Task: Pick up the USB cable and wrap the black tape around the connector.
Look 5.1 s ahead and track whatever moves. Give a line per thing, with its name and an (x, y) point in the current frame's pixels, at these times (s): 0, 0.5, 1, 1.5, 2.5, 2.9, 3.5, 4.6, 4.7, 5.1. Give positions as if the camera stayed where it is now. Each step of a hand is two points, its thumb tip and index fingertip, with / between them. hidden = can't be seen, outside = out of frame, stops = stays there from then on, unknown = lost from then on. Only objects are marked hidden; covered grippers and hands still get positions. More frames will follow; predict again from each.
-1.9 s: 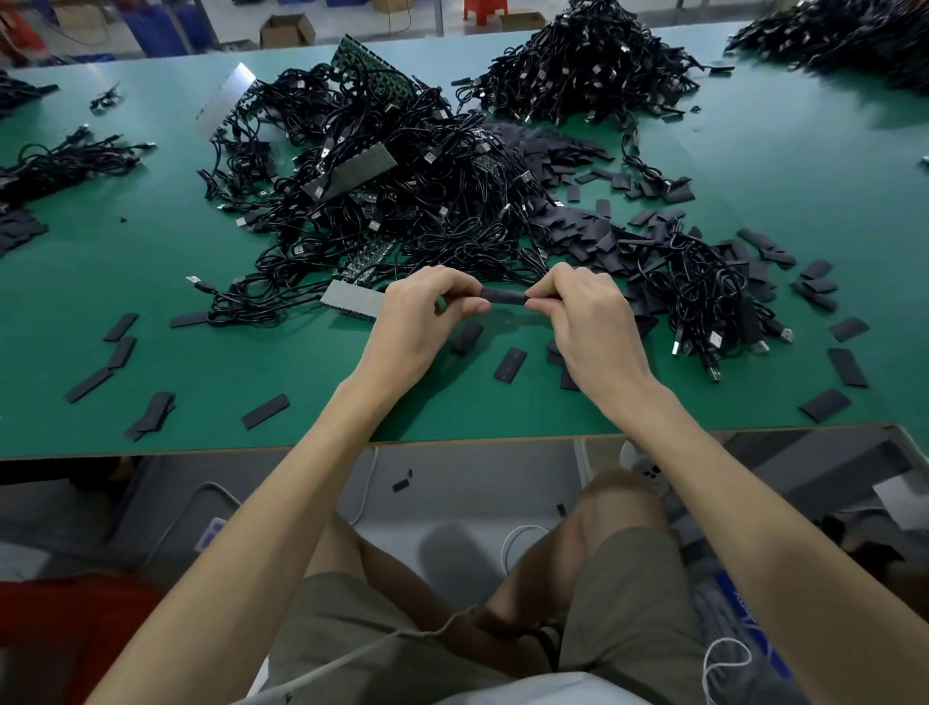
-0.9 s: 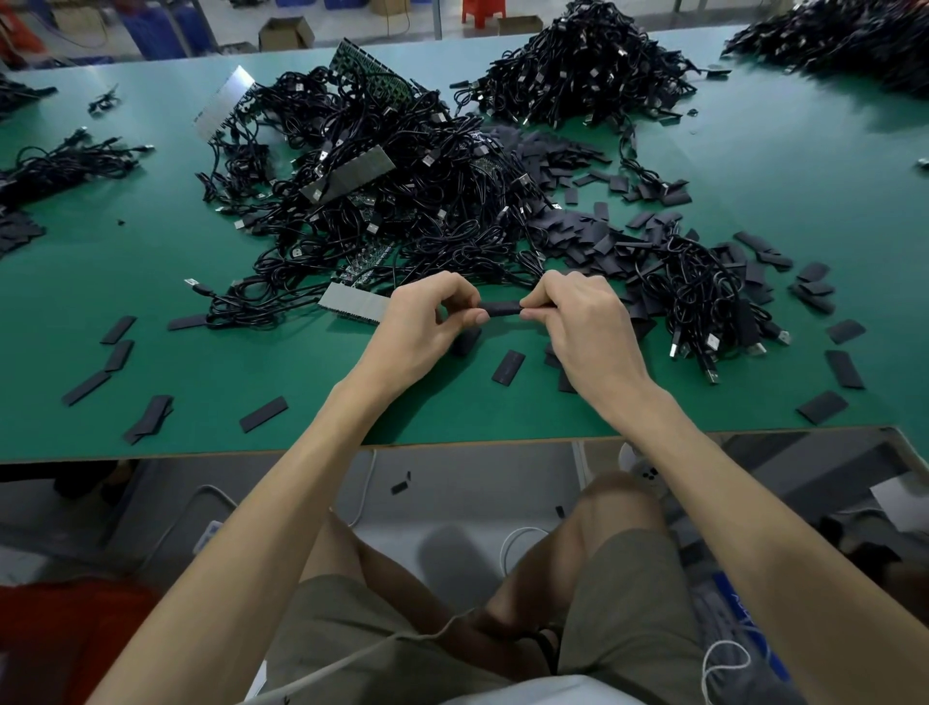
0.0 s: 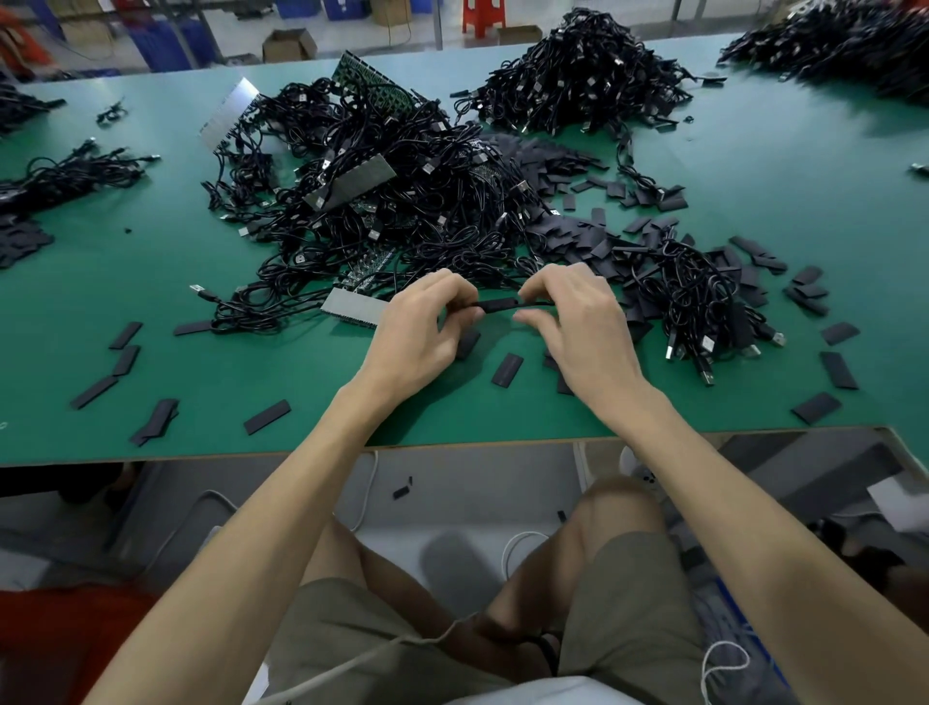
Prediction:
black USB cable: (528, 302) (537, 299) (617, 251) (508, 295) (599, 257) (670, 274) hidden hidden hidden hidden
flat black sleeve: (496, 305) (500, 304) (603, 196) (525, 358) (610, 257) hidden hidden hidden hidden hidden
silver circuit board strip: (361, 308) (361, 308) (361, 308) (361, 308) (361, 308) (361, 308) (361, 308) (375, 315) (380, 319) (424, 336)
flat black sleeve: (466, 345) (466, 345) (466, 345) (466, 345) (466, 345) (466, 345) (457, 349) hidden hidden (522, 319)
left hand: (472, 310)/(467, 310) (477, 308)/(470, 307) (487, 307)/(488, 273) (476, 303)/(486, 270) (617, 214)/(589, 258) (680, 232)/(648, 275) (478, 336)/(463, 320) (423, 344)/(420, 303) (422, 338)/(417, 294) (444, 344)/(438, 312)
right hand: (523, 313)/(533, 301) (549, 296)/(544, 288) (586, 251)/(578, 260) (523, 294)/(511, 279) (536, 304)/(542, 290) (534, 337)/(528, 310) (538, 298)/(533, 286) (519, 313)/(511, 305) (518, 313)/(512, 308) (512, 322)/(509, 307)

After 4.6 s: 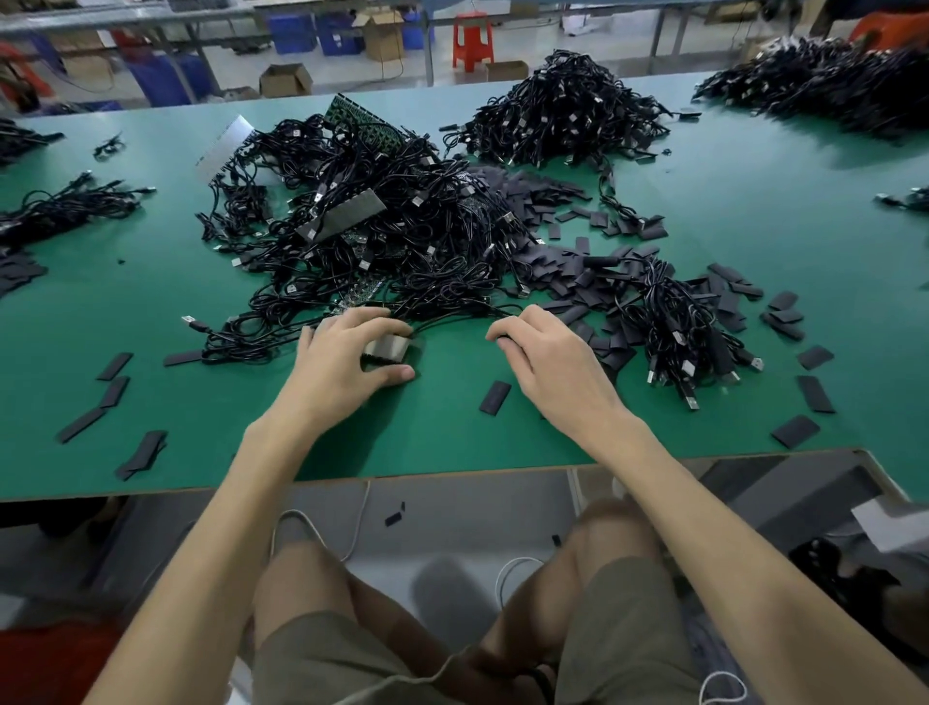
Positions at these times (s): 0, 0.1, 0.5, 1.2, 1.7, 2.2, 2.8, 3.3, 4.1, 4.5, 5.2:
silver circuit board strip: (366, 343) (371, 347) (414, 363) (427, 347) (441, 344) (441, 346) (440, 347) (436, 337) (370, 331) (363, 339) (363, 339)
black USB cable: hidden hidden hidden (495, 343) (500, 342) (499, 342) (498, 341) (497, 342) (535, 305) (508, 320) (477, 336)
flat black sleeve: hidden hidden (510, 346) (511, 352) (516, 353) (518, 353) (518, 354) (515, 364) (553, 331) (527, 341) (510, 338)
left hand: (413, 371)/(411, 331) (412, 366)/(407, 322) (434, 371)/(428, 340) (461, 331)/(455, 344) (480, 345)/(471, 341) (480, 345)/(471, 342) (480, 346)/(470, 346) (475, 333)/(465, 343) (396, 337)/(402, 338) (493, 343)/(507, 314) (433, 362)/(479, 322)
right hand: (506, 340)/(498, 333) (505, 340)/(500, 335) (499, 349)/(497, 334) (496, 347)/(499, 349) (503, 346)/(516, 353) (502, 345)/(515, 352) (502, 344)/(517, 352) (502, 344)/(521, 360) (534, 307)/(546, 337) (507, 328)/(512, 339) (503, 342)/(498, 328)

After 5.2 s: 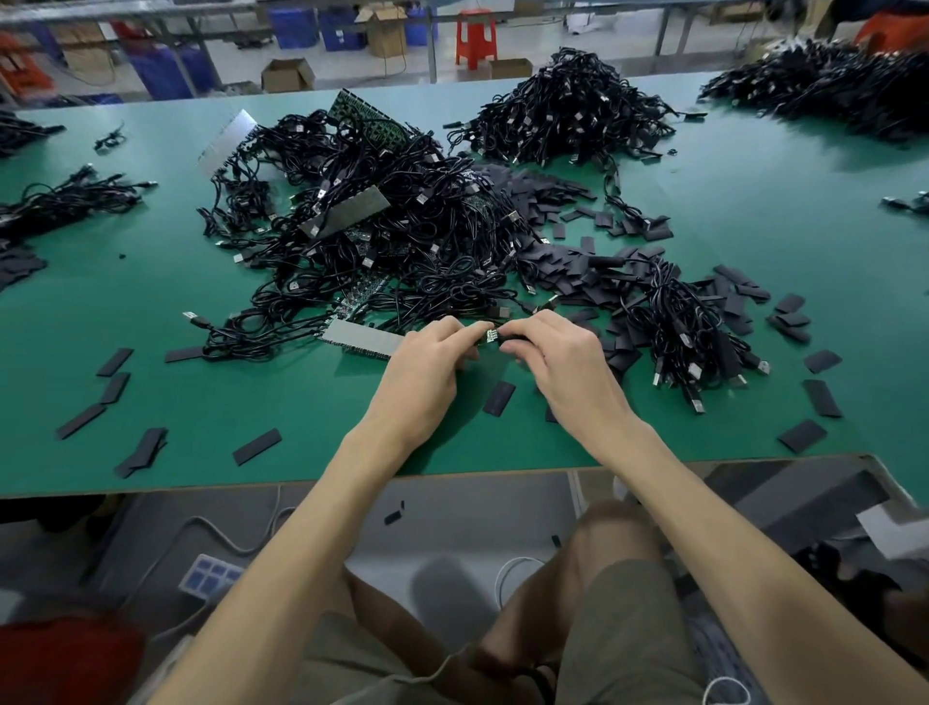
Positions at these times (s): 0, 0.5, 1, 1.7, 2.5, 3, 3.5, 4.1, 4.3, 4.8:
left hand: (437, 362)/(484, 322) (438, 359)/(479, 317) (438, 362)/(478, 318) (439, 361)/(478, 318) (438, 359)/(479, 318) (443, 364)/(485, 324) (436, 365)/(479, 323) (451, 354)/(482, 315) (473, 342)/(476, 323) (481, 343)/(475, 336)

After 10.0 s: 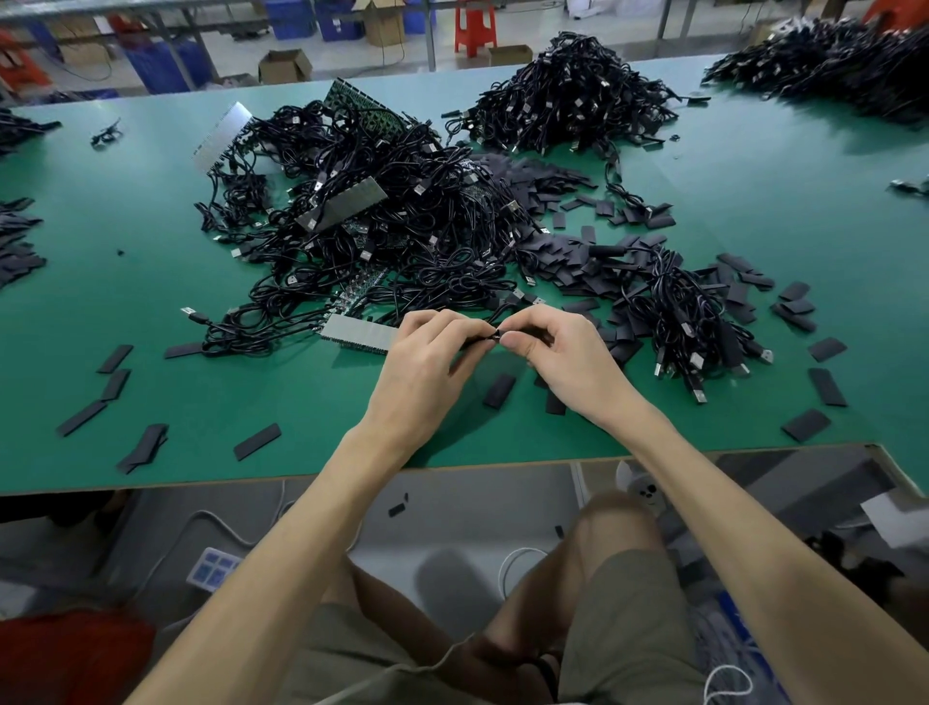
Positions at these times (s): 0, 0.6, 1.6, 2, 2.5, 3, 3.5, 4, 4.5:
flat black sleeve: (524, 334) (521, 336) (521, 337) (519, 341) (521, 338) (510, 329) (506, 338) (502, 340) (497, 336)
right hand: (504, 339)/(500, 337) (499, 339)/(495, 338) (502, 341)/(493, 338) (498, 344)/(487, 338) (499, 339)/(489, 339) (509, 319)/(510, 326) (502, 332)/(504, 336) stops

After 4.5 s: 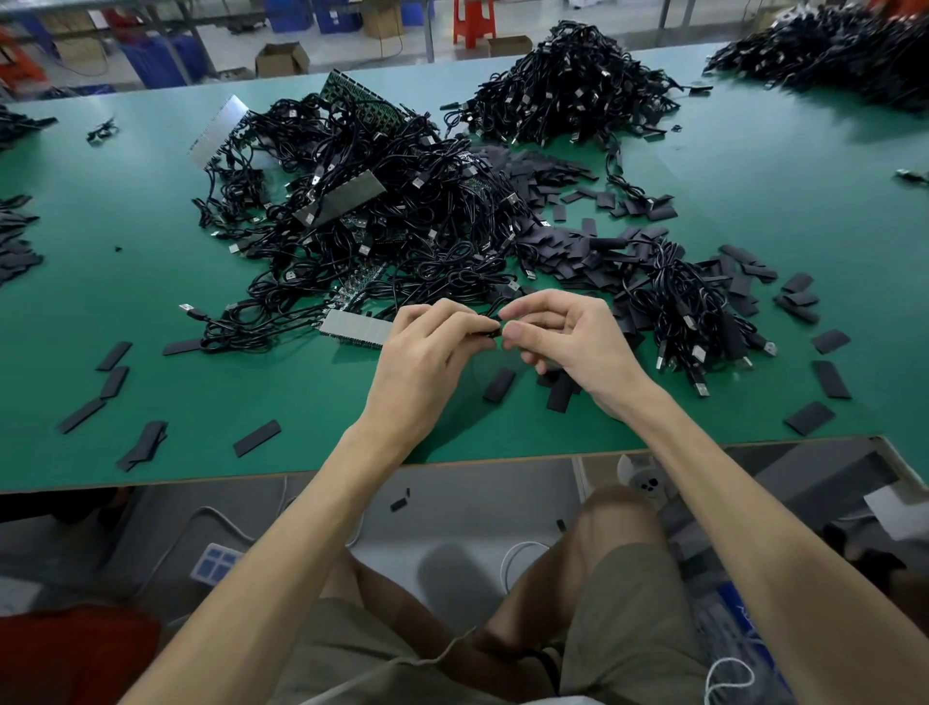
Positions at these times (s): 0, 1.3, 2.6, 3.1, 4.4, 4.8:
silver circuit board strip: (361, 329) (361, 329) (361, 329) (361, 329) (415, 354) (447, 339)
black USB cable: (483, 333) (484, 343) (485, 299) (581, 260) hidden hidden
flat black sleeve: (499, 331) (499, 343) (525, 283) (596, 320) hidden hidden
left hand: (486, 332)/(486, 322) (487, 345)/(477, 337) (461, 304)/(472, 299) (571, 206)/(592, 217) (452, 369)/(427, 326) (478, 336)/(457, 329)
right hand: (505, 329)/(505, 320) (499, 344)/(505, 332) (543, 285)/(522, 305) (521, 323)/(512, 320) (502, 350)/(501, 323) (489, 353)/(481, 326)

